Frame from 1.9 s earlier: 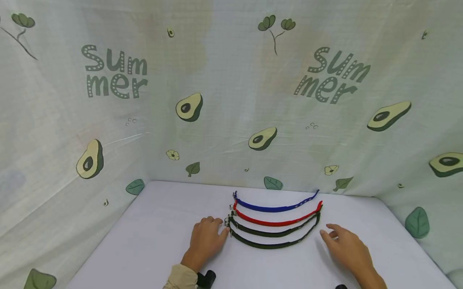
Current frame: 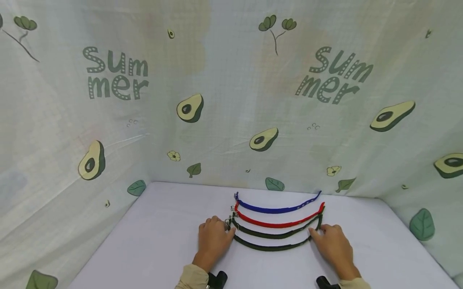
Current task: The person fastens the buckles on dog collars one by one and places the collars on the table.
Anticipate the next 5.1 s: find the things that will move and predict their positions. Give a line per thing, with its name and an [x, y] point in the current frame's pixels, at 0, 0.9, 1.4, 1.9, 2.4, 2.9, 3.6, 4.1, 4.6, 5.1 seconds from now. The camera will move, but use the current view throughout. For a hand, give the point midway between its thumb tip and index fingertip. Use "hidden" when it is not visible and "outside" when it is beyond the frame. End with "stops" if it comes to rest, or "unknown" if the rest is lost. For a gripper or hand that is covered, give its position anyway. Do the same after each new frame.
dark green dog collar: [273, 248] [273, 252] [274, 251] [275, 256] [276, 258] [276, 264] [273, 266] [269, 268] [269, 270] [267, 274]
left hand: [231, 235] [232, 240] [229, 234] [238, 223] [242, 218] [245, 219] [241, 215] [239, 216] [243, 217] [249, 221]
right hand: [320, 232] [319, 237] [319, 234] [316, 226] [317, 224] [315, 221] [306, 220] [303, 221] [298, 222] [292, 223]

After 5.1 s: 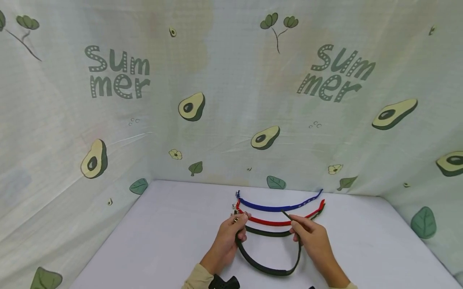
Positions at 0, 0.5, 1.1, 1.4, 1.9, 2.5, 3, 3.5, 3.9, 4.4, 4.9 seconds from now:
dark green dog collar: [269, 271] [270, 270] [270, 262] [269, 261] [268, 264] [269, 267] [272, 266] [271, 262] [270, 260] [271, 262] [272, 266]
left hand: [250, 219] [255, 219] [264, 220] [266, 221] [268, 225] [270, 225] [272, 227] [271, 223] [266, 219] [266, 218] [262, 215]
right hand: [293, 221] [288, 222] [280, 226] [279, 227] [276, 228] [275, 229] [272, 227] [275, 229] [277, 226] [276, 231] [277, 232]

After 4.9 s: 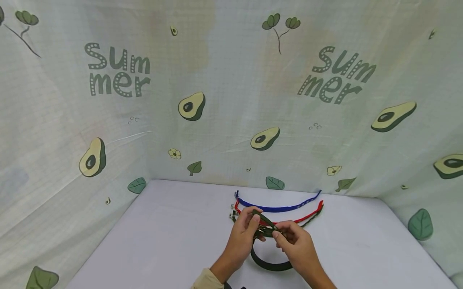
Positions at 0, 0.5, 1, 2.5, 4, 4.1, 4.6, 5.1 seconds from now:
dark green dog collar: [272, 267] [273, 268] [273, 260] [271, 273] [269, 275] [269, 275] [273, 274] [272, 268]
left hand: [262, 216] [266, 217] [275, 228] [276, 229] [275, 228] [275, 227] [272, 225] [268, 222]
right hand: [276, 233] [280, 232] [288, 222] [286, 222] [283, 230] [283, 229] [277, 228] [277, 232]

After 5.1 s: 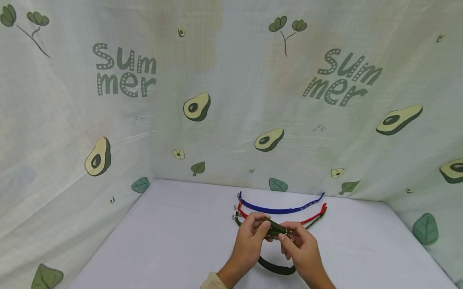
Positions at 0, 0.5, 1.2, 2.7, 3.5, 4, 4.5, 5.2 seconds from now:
left hand: [273, 223] [268, 220] [282, 232] [281, 232] [277, 229] stops
right hand: [281, 234] [284, 234] [286, 231] [285, 227] [290, 226] [288, 229] [284, 226] [287, 225]

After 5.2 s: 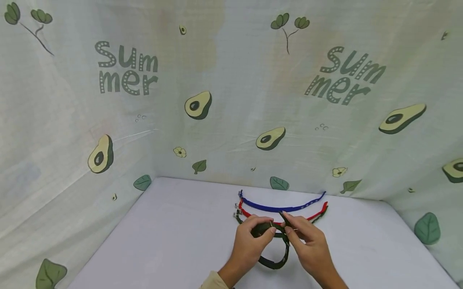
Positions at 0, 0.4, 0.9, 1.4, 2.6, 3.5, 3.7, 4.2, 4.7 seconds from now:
dark green dog collar: [271, 264] [271, 267] [272, 267] [272, 266] [271, 268] [271, 267] [270, 268] [272, 278] [255, 284]
left hand: [278, 227] [278, 228] [279, 230] [280, 229] [276, 226] [273, 223] [272, 225] [269, 235] [252, 238]
right hand: [287, 224] [286, 227] [287, 228] [286, 229] [288, 228] [279, 230] [278, 231] [275, 234] [265, 243]

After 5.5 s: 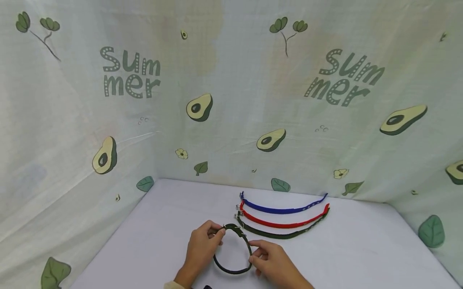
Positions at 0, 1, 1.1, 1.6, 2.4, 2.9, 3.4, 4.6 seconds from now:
dark green dog collar: [232, 271] [221, 265] stops
left hand: [225, 233] [213, 234] [213, 233] [210, 230] [207, 225] [229, 225] [244, 229] [261, 235]
right hand: [249, 257] [237, 251] [236, 251] [235, 251] [238, 250] [251, 243] [280, 232] [311, 229]

